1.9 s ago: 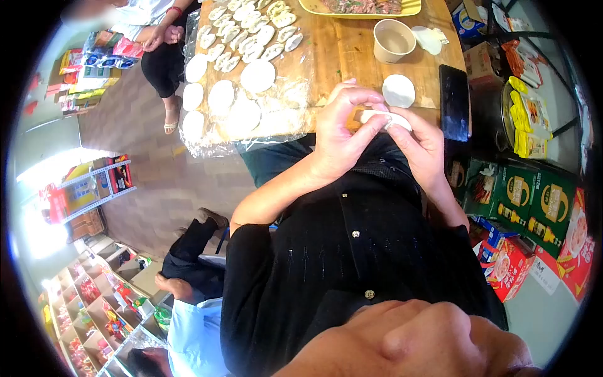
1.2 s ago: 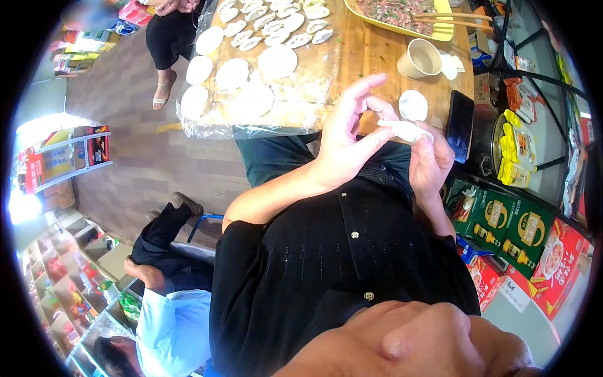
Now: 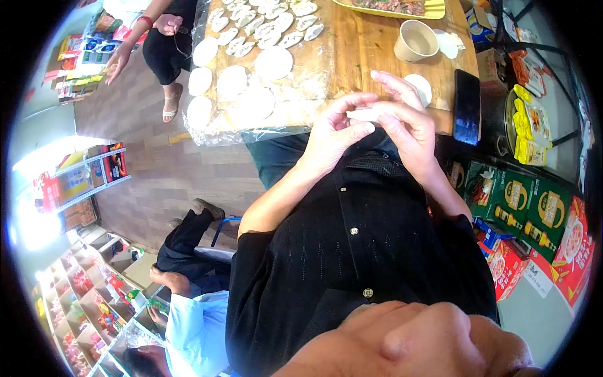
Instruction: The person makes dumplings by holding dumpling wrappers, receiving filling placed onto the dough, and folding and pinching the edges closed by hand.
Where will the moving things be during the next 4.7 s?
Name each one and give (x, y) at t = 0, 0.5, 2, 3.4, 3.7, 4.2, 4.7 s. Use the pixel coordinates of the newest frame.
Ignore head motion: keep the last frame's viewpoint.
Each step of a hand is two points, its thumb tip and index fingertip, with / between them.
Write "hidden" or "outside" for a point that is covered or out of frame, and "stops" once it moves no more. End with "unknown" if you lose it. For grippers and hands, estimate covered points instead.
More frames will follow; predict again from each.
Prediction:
folded white dumpling: (366, 114) (348, 92) (342, 109) (297, 122) (302, 121) stops
left hand: (373, 127)/(368, 93) (337, 100)/(345, 89) (349, 112)/(351, 105) (300, 132)/(297, 123) (299, 125)/(296, 114) (302, 133)/(295, 125) (299, 125)/(301, 107)
right hand: (380, 115)/(372, 107) (385, 103)/(395, 67) (362, 112)/(374, 78) (321, 118)/(319, 78) (328, 122)/(326, 86) (323, 126)/(321, 86) (324, 124)/(333, 73)

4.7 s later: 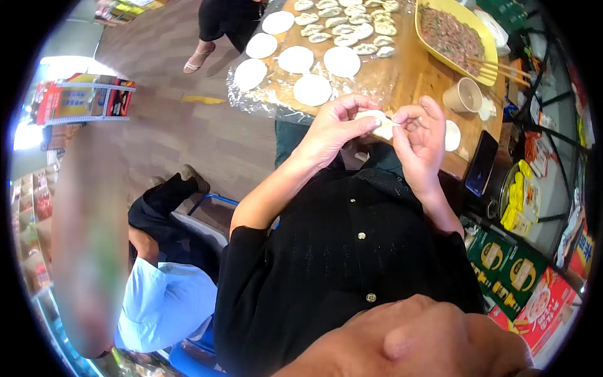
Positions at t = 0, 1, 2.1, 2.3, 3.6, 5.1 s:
left hand: (375, 122)/(378, 109) (383, 123)/(381, 118) (374, 122)/(379, 118) (385, 125)/(386, 120) (379, 127)/(379, 119) (373, 116)/(369, 111)
right hand: (393, 130)/(421, 95) (388, 136)/(412, 104) (396, 129)/(425, 99) (390, 136)/(401, 119) (388, 127)/(402, 99) (384, 115)/(392, 92)

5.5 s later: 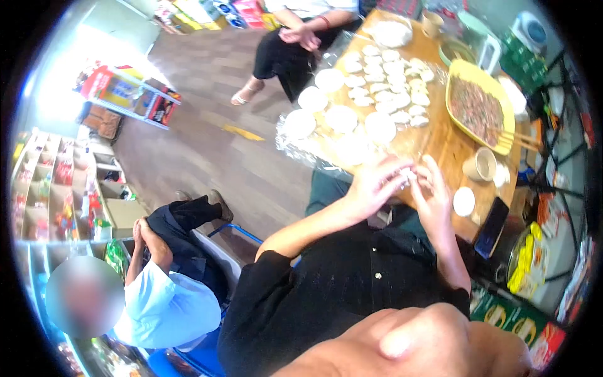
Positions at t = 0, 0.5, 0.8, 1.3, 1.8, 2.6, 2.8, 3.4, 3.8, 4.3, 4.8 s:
folded white dumpling: (406, 176) (412, 181) (411, 181) (417, 177) (421, 177) (418, 176) (387, 97) (355, 48) stops
left hand: (403, 178)/(410, 163) (405, 184)/(414, 167) (407, 183)/(408, 174) (409, 182)/(415, 174) (414, 181)/(422, 167) (415, 165)/(423, 171) (390, 93)/(391, 94) (355, 48)/(352, 42) (354, 53)/(354, 48) (356, 60)/(363, 49) (388, 209)/(397, 200)
right hand: (412, 180)/(424, 156) (413, 185)/(431, 156) (418, 186)/(437, 163) (423, 185)/(433, 166) (426, 182)/(442, 159) (445, 183)/(450, 166) (460, 188)/(463, 174) (462, 196)/(463, 186) (461, 197)/(462, 186) (467, 197)/(470, 186) (517, 331)/(536, 338)

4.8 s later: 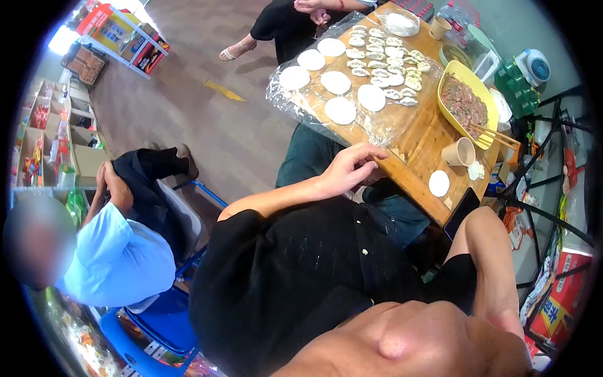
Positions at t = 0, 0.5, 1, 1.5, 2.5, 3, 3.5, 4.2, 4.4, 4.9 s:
round dumpling wrapper: (371, 97) (371, 97) (371, 97) (373, 98) (372, 166) (356, 177) (359, 182) (369, 182) (384, 180) (388, 177)
pair of wooden chopsticks: (495, 136) (495, 136) (495, 136) (495, 136) (495, 136) (495, 136) (495, 136) (516, 136) (498, 128) (496, 128)
left hand: (373, 165)/(383, 158) (361, 167)/(372, 158) (363, 89)/(366, 83) (365, 88)/(367, 82) (378, 149)/(391, 130) (359, 157)/(378, 168) (366, 167)/(380, 181) (376, 171)/(382, 177) (393, 171)/(398, 177) (398, 171)/(402, 177)
right hand: (512, 281)/(533, 287) (506, 317)/(526, 332) (501, 320)/(522, 345) (477, 239)/(522, 249) (383, 166)/(378, 157) (375, 166)/(382, 169) (491, 159)/(497, 155) (514, 126)/(511, 123) (502, 123)/(498, 118) (501, 122)/(497, 120)

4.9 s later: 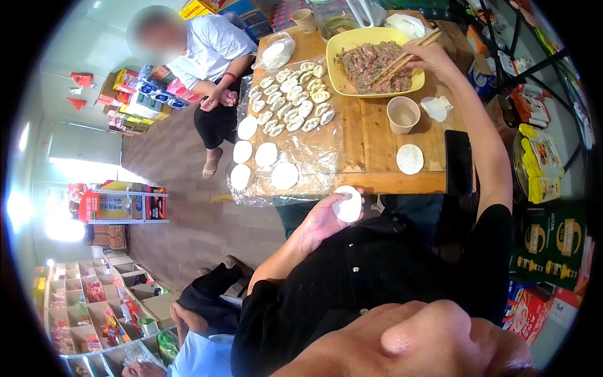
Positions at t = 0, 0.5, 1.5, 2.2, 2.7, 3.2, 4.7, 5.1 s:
round dumpling wrapper: (347, 204) (337, 201) (330, 201) (333, 200) (335, 201) (273, 154) (328, 190) (323, 194)
pair of wooden chopsticks: (407, 57) (372, 80) (382, 39) (364, 28) (366, 48) (370, 38) (385, 56) (386, 60)
left hand: (346, 196)/(360, 192) (335, 193)/(350, 189) (327, 194)/(345, 187) (330, 193)/(348, 187) (331, 194)/(350, 188) (256, 152)/(269, 139) (320, 183)/(341, 176) (315, 187)/(336, 179)
right hand: (405, 47)/(404, 48) (368, 76)/(361, 72) (377, 32)/(374, 32) (358, 22)/(358, 23) (354, 50)/(359, 53) (360, 38)/(358, 35) (378, 50)/(378, 57) (380, 52)/(377, 53)

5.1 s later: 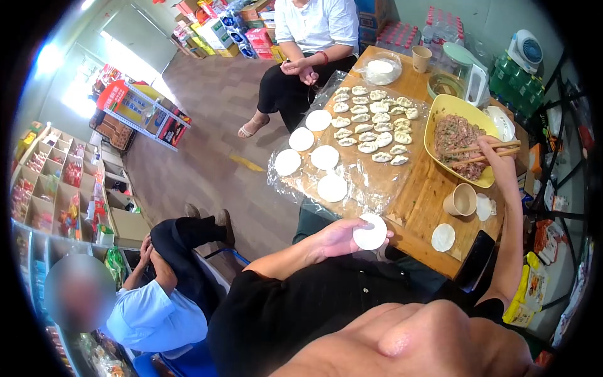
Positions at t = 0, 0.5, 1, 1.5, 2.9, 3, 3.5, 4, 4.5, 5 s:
round dumpling wrapper: (369, 232) (369, 237) (381, 234) (382, 229) (381, 229) (382, 228) (383, 227) (375, 234) (357, 248) (370, 222)
pair of wooden chopsticks: (482, 154) (483, 138) (500, 133) (494, 131) (501, 139) (497, 139) (489, 137) (491, 138) (503, 143) (444, 216)
left hand: (369, 223)/(387, 225) (368, 231)/(385, 231) (380, 226)/(393, 227) (382, 220)/(393, 223) (381, 220)/(391, 223) (382, 219)/(391, 222) (384, 217)/(393, 222) (374, 228)/(389, 229) (350, 242)/(370, 239) (352, 192)/(386, 209)
right hand: (483, 144)/(478, 141) (485, 132)/(480, 129) (507, 128)/(500, 121) (506, 125)/(501, 120) (505, 132)/(500, 126) (500, 131)/(495, 127) (504, 132)/(496, 126) (496, 131)/(491, 126) (510, 138)/(505, 131) (476, 211)/(465, 203)

